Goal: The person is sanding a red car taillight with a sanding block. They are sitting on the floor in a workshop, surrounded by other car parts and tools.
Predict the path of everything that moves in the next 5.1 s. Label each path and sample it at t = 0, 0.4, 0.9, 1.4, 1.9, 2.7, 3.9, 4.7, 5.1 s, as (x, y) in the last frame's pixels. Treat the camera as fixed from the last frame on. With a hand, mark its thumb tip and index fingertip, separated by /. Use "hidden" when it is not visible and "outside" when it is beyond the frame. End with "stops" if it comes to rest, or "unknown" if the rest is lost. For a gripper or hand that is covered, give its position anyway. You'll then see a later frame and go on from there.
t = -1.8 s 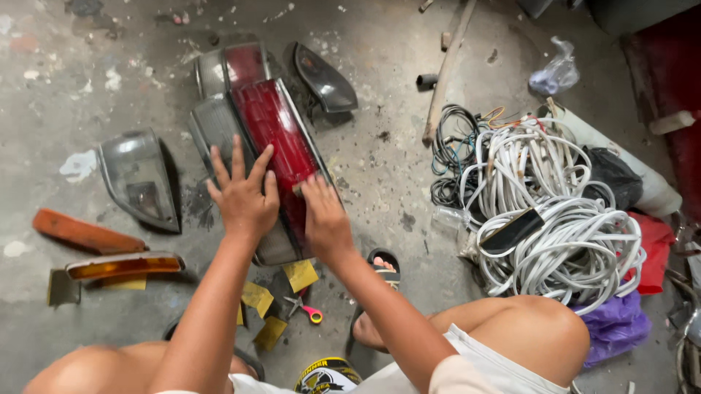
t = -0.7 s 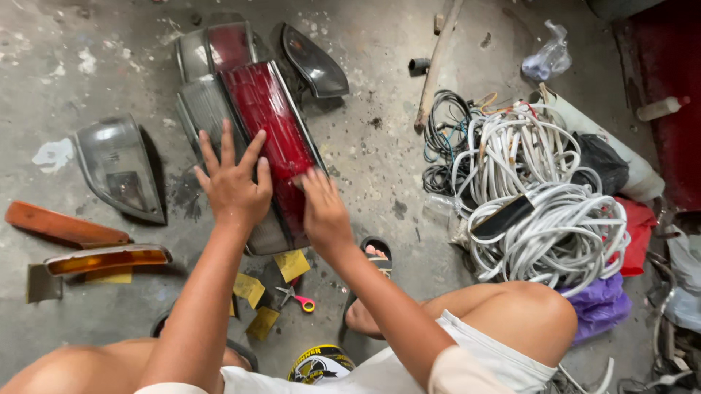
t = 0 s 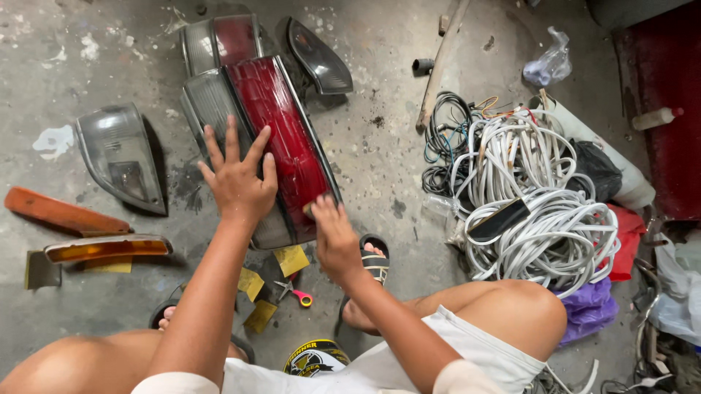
dark sanding block: (314, 207) (316, 196) (307, 198) (316, 178) (318, 183) (324, 194) (316, 165) (312, 168) (309, 167)
left hand: (268, 158)/(270, 130) (267, 157)/(269, 130) (267, 157)/(269, 129) (267, 157)/(270, 129) (267, 158)/(269, 130) (272, 158)/(274, 130) (282, 160)/(273, 132) stops
right hand: (319, 223)/(310, 205) (313, 204)/(312, 186) (318, 213)/(306, 196) (315, 187)/(314, 163) (317, 196)/(313, 174) (326, 211)/(323, 185) (314, 180)/(315, 156) (312, 184)/(314, 158) (310, 184)/(312, 154)

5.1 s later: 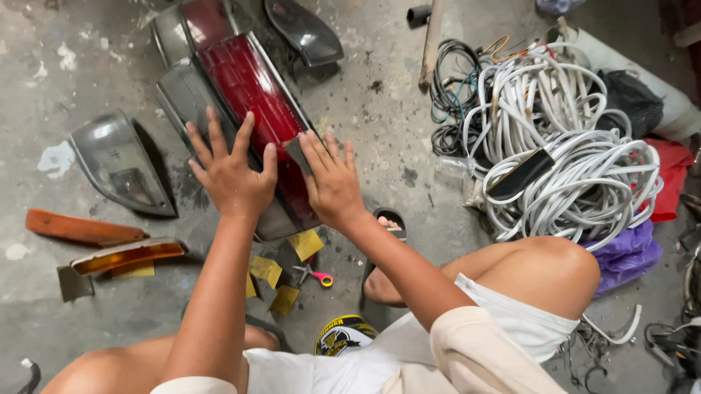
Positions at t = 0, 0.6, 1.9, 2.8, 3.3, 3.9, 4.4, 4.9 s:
large red and clear taillight: (243, 135) (249, 138) (250, 143) (245, 137) (261, 144) stops
dark sanding block: (299, 151) (321, 178) (312, 167) (299, 149) (333, 92) (325, 245) (287, 246) (341, 179)
left hand: (270, 146)/(251, 114) (274, 147)/(253, 116) (266, 146)/(252, 116) (257, 143)/(254, 115) (258, 147)/(253, 119) (316, 250)/(304, 230) (271, 259)/(265, 249) (223, 207)/(217, 193)
right hand: (304, 169)/(300, 137) (326, 197)/(319, 169) (321, 184)/(311, 155) (305, 167)/(301, 137) (327, 135)/(321, 111) (320, 265)/(314, 235) (321, 255)/(308, 234) (351, 195)/(349, 184)

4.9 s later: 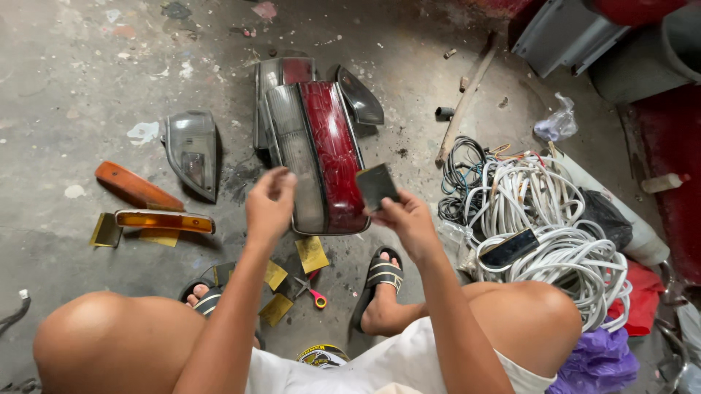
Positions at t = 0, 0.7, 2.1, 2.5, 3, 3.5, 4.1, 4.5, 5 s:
large red and clear taillight: (317, 156) (309, 154) (192, 59) (196, 83) (260, 95) (279, 100) (287, 103) (288, 113) (255, 97)
dark sanding block: (377, 187) (352, 145) (314, 211) (337, 171) (323, 87) outside (315, 98) (299, 81) (278, 59)
left hand: (292, 176)/(286, 170) (278, 164)/(264, 176) (243, 139)/(210, 123) (243, 148)/(205, 130) (276, 155)/(248, 136) (290, 158)/(270, 140) (298, 166)/(273, 142) (292, 171)/(273, 148) (277, 155)/(252, 141)
right hand: (382, 200)/(381, 194) (356, 139)/(352, 146) (307, 207)/(316, 210) (331, 165)/(330, 167) (327, 70)/(328, 73) (333, 6)/outside (311, 133)/(312, 97) (300, 16)/outside (284, 94)/(278, 54)

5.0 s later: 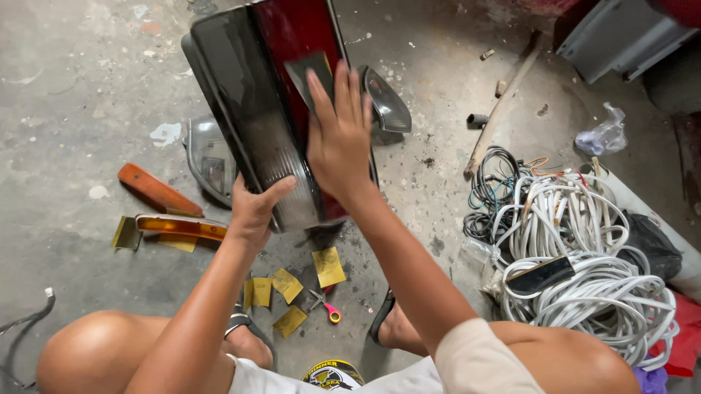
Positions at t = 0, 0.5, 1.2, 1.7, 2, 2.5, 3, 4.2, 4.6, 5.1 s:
large red and clear taillight: (283, 115) (286, 114) (317, 173) (330, 194) (334, 193) (330, 193) (332, 188) (333, 182) stops
dark sanding block: (310, 77) (330, 155) (381, 26) (395, 111) (394, 115) (354, 133) (344, 205) (352, 174) (352, 139) (351, 144)
left hand: (303, 178)/(277, 159) (301, 176)/(278, 155) (297, 215)/(289, 196) (304, 189)/(303, 201) (308, 177)/(286, 176) (312, 182)/(290, 150) (324, 204)/(322, 177) (350, 231)/(327, 179) stops
right hand: (314, 112)/(311, 72) (334, 180)/(330, 152) (391, 27)/(383, 22) (406, 125)/(402, 115) (405, 128)/(401, 116) (350, 147)/(348, 132) (342, 228)/(335, 204) (352, 198)/(344, 175) (352, 162)/(345, 137) (351, 167)/(342, 144)

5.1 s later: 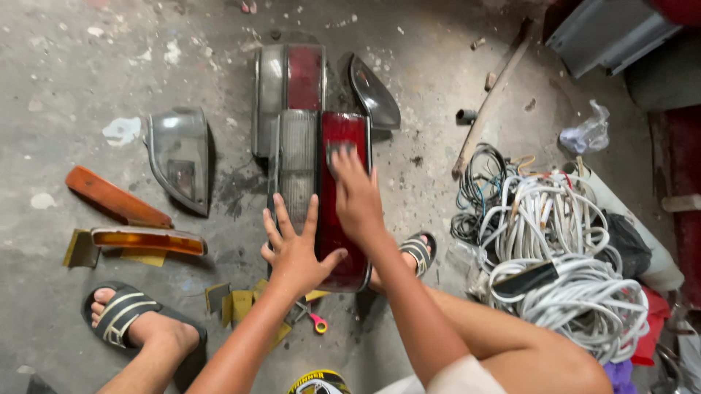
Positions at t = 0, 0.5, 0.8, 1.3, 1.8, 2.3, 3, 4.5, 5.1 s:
dark sanding block: (341, 153) (336, 157) (333, 117) (333, 119) (334, 151) (333, 181) (340, 121) (351, 148) (340, 160)
left hand: (345, 251)/(314, 195) (343, 250)/(314, 195) (346, 249)/(314, 195) (346, 249)/(313, 194) (345, 254)/(312, 196) (339, 266)/(308, 190) (343, 269)/(311, 190) stops
right hand: (340, 179)/(330, 153) (335, 183)/(326, 158) (332, 135)/(322, 115) (329, 137)/(321, 117) (330, 172)/(322, 149) (333, 203)/(323, 179) (338, 137)/(329, 121) (353, 171)/(345, 148) (344, 182)/(333, 159)

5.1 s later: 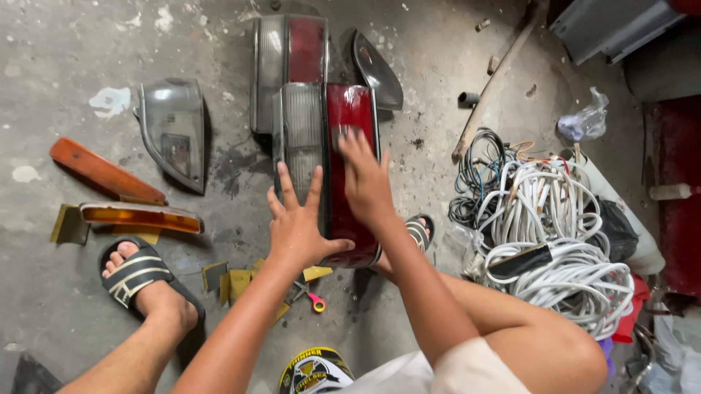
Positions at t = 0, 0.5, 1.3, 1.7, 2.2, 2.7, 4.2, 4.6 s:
dark sanding block: (345, 138) (347, 195) (335, 118) (344, 195) (342, 224) (342, 185) (347, 180) (341, 136)
left hand: (351, 248)/(317, 167) (345, 249)/(316, 168) (337, 256)/(315, 164) (334, 257)/(314, 168) (334, 255)/(315, 168) (335, 257)/(315, 168) stops
right hand: (349, 161)/(338, 137) (350, 221)/(339, 197) (336, 139)/(329, 118) (343, 222)/(335, 197) (344, 250)/(335, 225) (339, 213)/(330, 187) (349, 206)/(336, 183) (341, 160)/(331, 134)

